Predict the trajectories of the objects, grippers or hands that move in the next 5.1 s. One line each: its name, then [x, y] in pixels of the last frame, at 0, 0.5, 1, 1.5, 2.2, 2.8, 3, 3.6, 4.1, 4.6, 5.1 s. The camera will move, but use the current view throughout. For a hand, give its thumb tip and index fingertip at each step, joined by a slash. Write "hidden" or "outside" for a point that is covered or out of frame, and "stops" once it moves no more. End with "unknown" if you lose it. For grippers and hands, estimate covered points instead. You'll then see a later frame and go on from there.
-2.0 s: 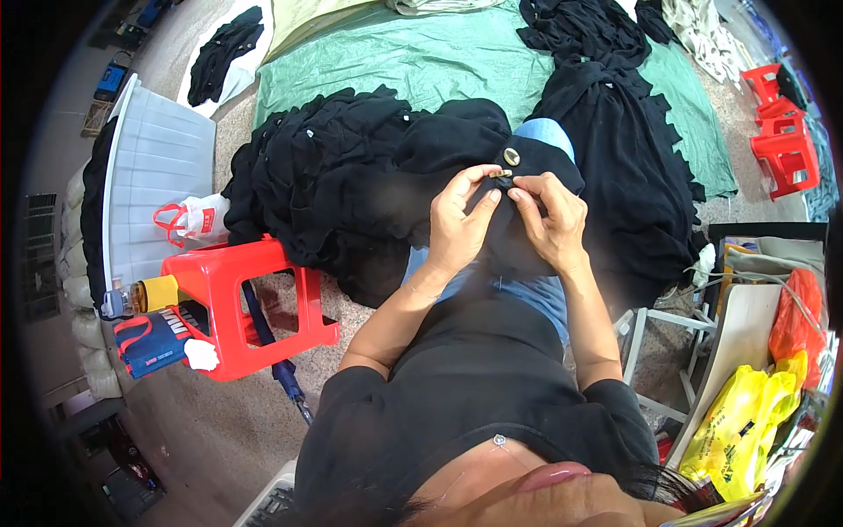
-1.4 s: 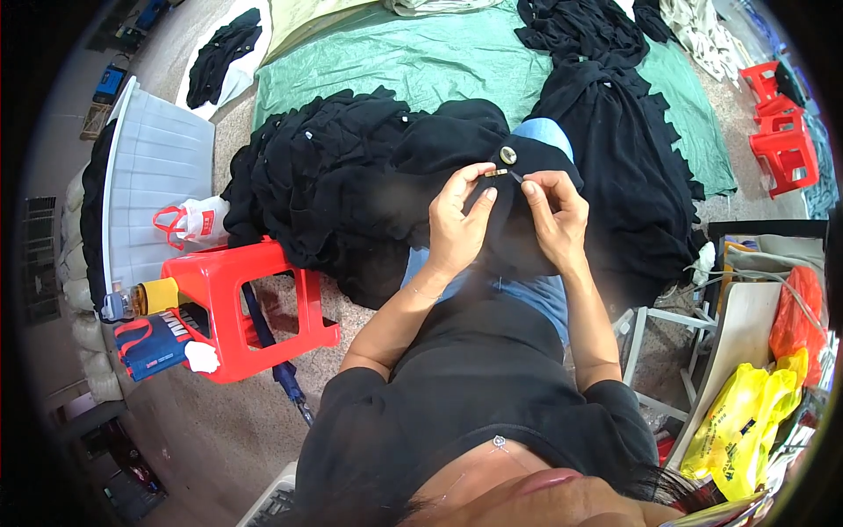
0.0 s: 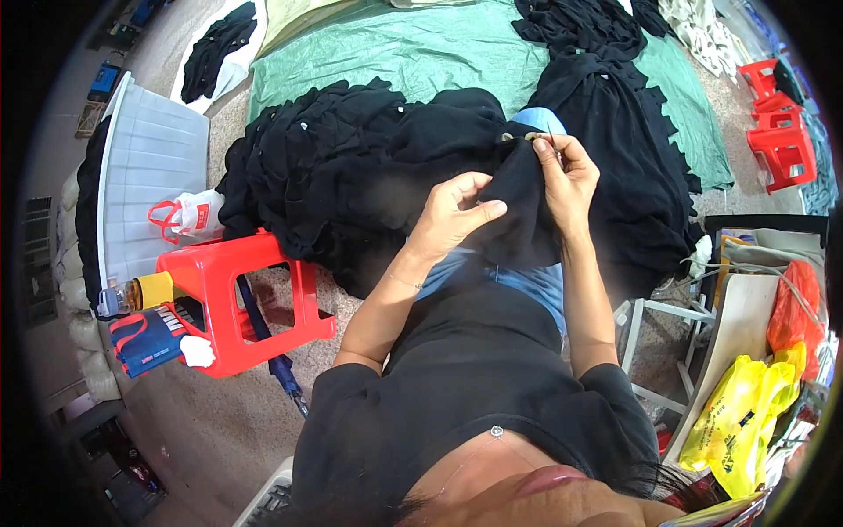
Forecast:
small thread snips: [556, 149] [566, 142] [524, 188] [516, 189] [524, 180] [531, 173] [533, 166] [504, 174] [501, 174] [519, 170] [503, 207]
left hand: [503, 210]/[500, 182] [504, 201]/[504, 186] [495, 192]/[493, 179] [495, 192]/[496, 185] [497, 191]/[499, 185] [491, 179]/[489, 163] [490, 174]/[485, 153] [481, 175]/[477, 160] [485, 178]/[482, 162] [484, 177]/[480, 161] [492, 195]/[498, 178]
right hand: [538, 142]/[537, 139] [554, 137]/[558, 125] [524, 193]/[528, 181] [512, 195]/[520, 185] [518, 140]/[515, 137] [504, 165]/[501, 153] [501, 160]/[498, 154] [506, 181]/[511, 168] [502, 180]/[506, 168] [522, 164]/[515, 162] [509, 197]/[495, 184]

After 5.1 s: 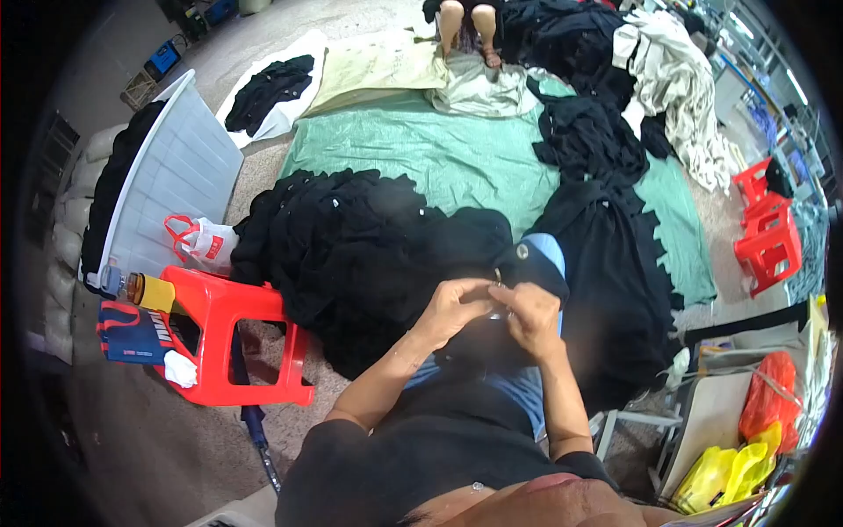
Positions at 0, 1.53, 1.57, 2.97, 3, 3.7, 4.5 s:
small thread snips: [502, 315] [553, 298] [552, 300] [517, 294] stops
right hand: [508, 307]/[499, 294] [532, 286]/[532, 278] [530, 288]/[532, 279] [518, 300]/[522, 290] [517, 299]/[522, 290] stops

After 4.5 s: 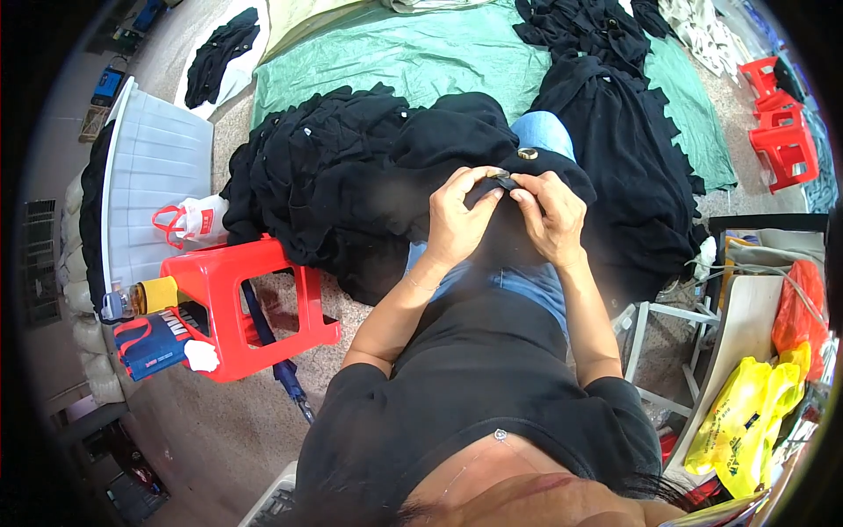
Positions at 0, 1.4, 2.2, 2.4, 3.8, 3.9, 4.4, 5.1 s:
black cardigan with gold buttons: [477, 161] [477, 164] [483, 173] [485, 172] [460, 164] [465, 162] [466, 167] [476, 169]
small thread snips: [514, 186] [553, 144] [525, 178] [527, 176] [534, 192] [538, 191] [532, 193] [521, 205]
left hand: [498, 191]/[496, 172] [490, 198]/[489, 183] [486, 183]/[479, 155] [493, 187]/[490, 146] [489, 193]/[502, 177] [490, 192]/[502, 175] [486, 198]/[490, 184] [479, 194]/[485, 180]
right hand: [514, 191]/[520, 179] [537, 142]/[543, 134] [507, 169]/[508, 165] [509, 166]/[509, 162] [512, 179]/[511, 181] [513, 180]/[513, 182] [508, 184]/[507, 187] [522, 209]/[524, 201]

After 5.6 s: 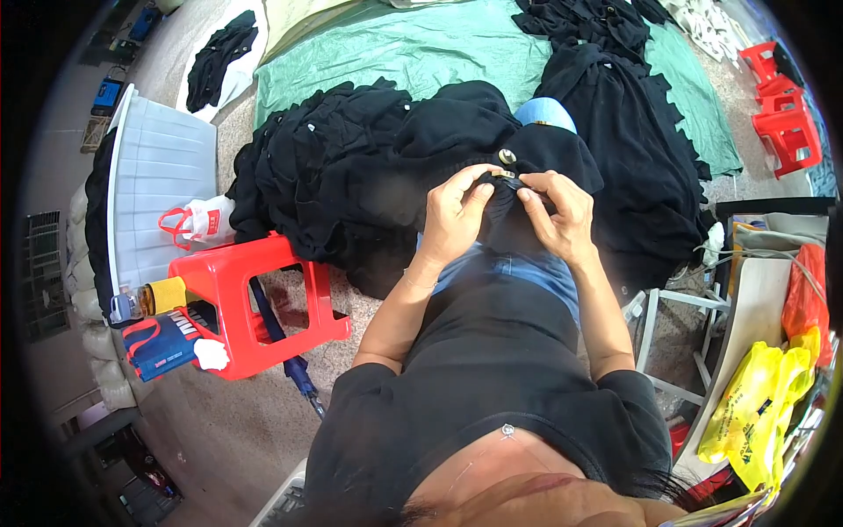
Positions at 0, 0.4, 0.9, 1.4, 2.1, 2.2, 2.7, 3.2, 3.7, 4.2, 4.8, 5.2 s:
small thread snips: [522, 186] [523, 185] [523, 184] [528, 184] [524, 182] [525, 182] [526, 181] [520, 183] [521, 184] [518, 184] [562, 163] [587, 210]
right hand: [523, 193]/[527, 182] [522, 191]/[525, 184] [523, 189]/[527, 181] [526, 187]/[531, 181] [522, 184]/[526, 180] [522, 183]/[525, 180] [525, 185]/[530, 177] [524, 188]/[528, 180] [524, 189]/[529, 180] [518, 190]/[523, 184] [554, 162]/[552, 151] [587, 243]/[591, 239]

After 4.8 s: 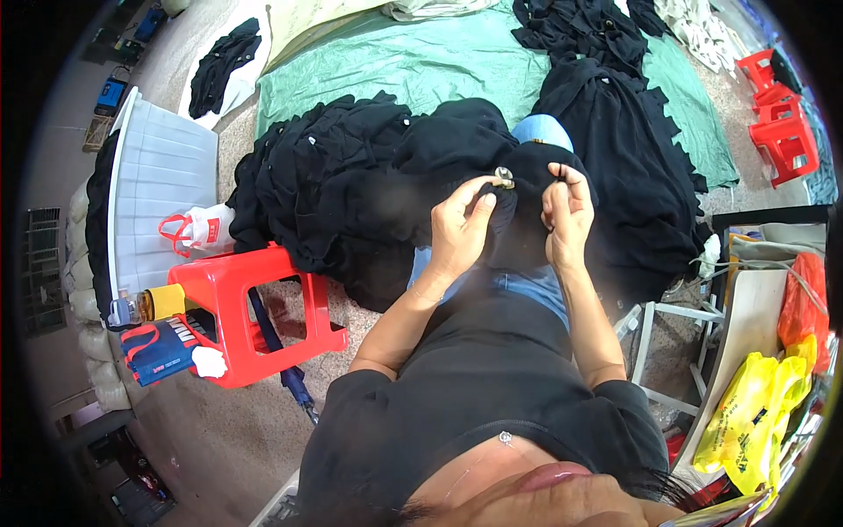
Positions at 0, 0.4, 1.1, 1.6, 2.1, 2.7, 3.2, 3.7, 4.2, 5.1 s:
black cardigan with gold buttons: [481, 167] [473, 192] [478, 203] [476, 204] [541, 213] [521, 219] [562, 78] [741, 111] [629, 168] [629, 168]
small thread snips: [557, 184] [579, 233] hidden hidden hidden hidden hidden hidden hidden hidden
left hand: [492, 197]/[497, 181] [544, 267]/[548, 216] [590, 269]/[606, 247] [596, 265]/[611, 251] [535, 171]/[541, 159] [443, 220]/[447, 196] outside outside [504, 157]/[507, 154] [370, 247]/[368, 245]
right hand: [549, 184]/[547, 173] [579, 265]/[584, 261] [582, 286]/[597, 227] [640, 293]/[638, 270] [709, 249]/[723, 235] [641, 232]/[649, 210] unknown

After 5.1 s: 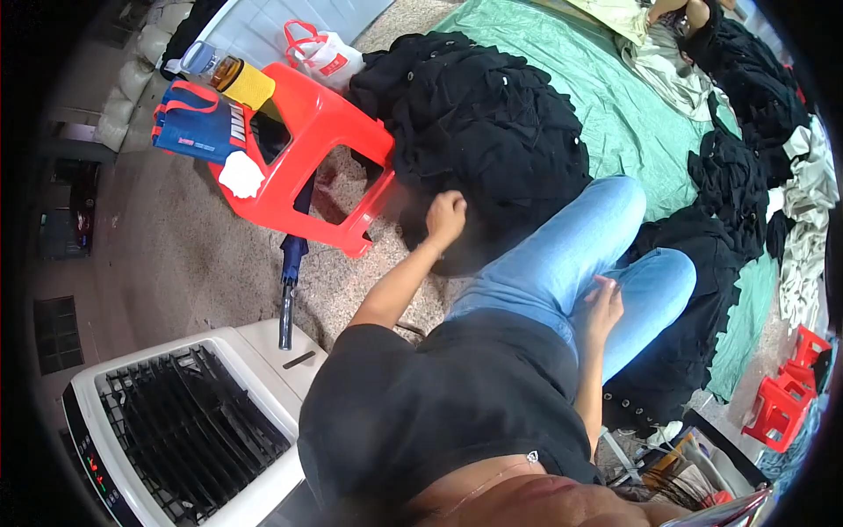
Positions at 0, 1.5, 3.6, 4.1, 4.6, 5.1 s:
black cardigan with gold buttons: [487, 165] [490, 176] [580, 252] [610, 268] [592, 260] [597, 261]
small thread snips: hidden hidden [609, 318] [621, 309] [631, 302] [641, 295]
left hand: [462, 201]/[461, 198] [449, 162]/[452, 155] [583, 154]/[597, 148] [582, 175]/[607, 174] [586, 172]/[603, 150] [610, 204]/[616, 162]
right hand: [612, 280]/[597, 277] [617, 279]/[600, 279] [587, 295]/[619, 295] [685, 279]/[720, 277] [706, 229]/[706, 224] [634, 283]/[639, 274]

